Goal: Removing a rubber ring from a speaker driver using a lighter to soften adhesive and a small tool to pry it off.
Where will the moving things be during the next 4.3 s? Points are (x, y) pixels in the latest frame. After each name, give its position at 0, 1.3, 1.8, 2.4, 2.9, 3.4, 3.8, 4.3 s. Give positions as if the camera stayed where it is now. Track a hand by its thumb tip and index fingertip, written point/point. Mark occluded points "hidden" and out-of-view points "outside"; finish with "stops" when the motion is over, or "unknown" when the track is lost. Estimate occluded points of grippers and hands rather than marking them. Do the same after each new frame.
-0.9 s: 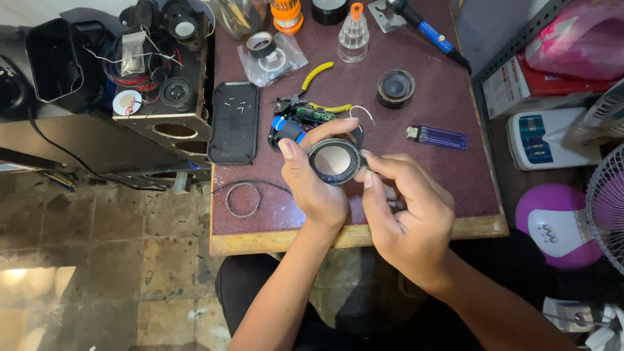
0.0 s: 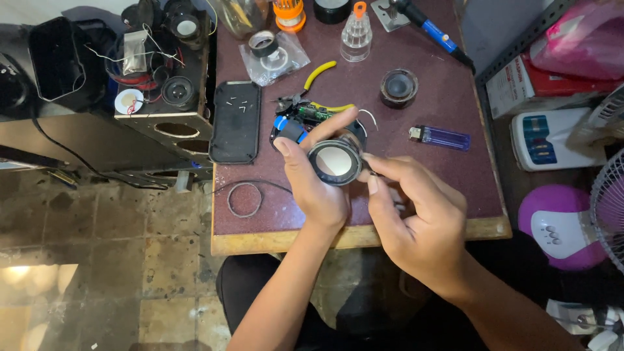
speaker driver with silver cone: (335, 162) (335, 162) (344, 168) (346, 169) (346, 167) (345, 162) (344, 160) (349, 157)
small black prying tool: (373, 174) (372, 184) (377, 174) (379, 172) (378, 169) (378, 164) (378, 162) (380, 155)
left hand: (278, 140)/(355, 112) (279, 135)/(361, 124) (290, 166)/(357, 128) (293, 161)/(365, 130) (300, 153)/(367, 131) (300, 141)/(369, 127) (298, 137)/(367, 121) (314, 136)/(371, 119)
right hand: (379, 179)/(370, 159) (374, 191)/(368, 170) (383, 181)/(376, 162) (389, 180)/(380, 162) (386, 177)/(379, 162) (376, 173)/(372, 159) (383, 175)/(376, 165) (382, 164)/(381, 154)

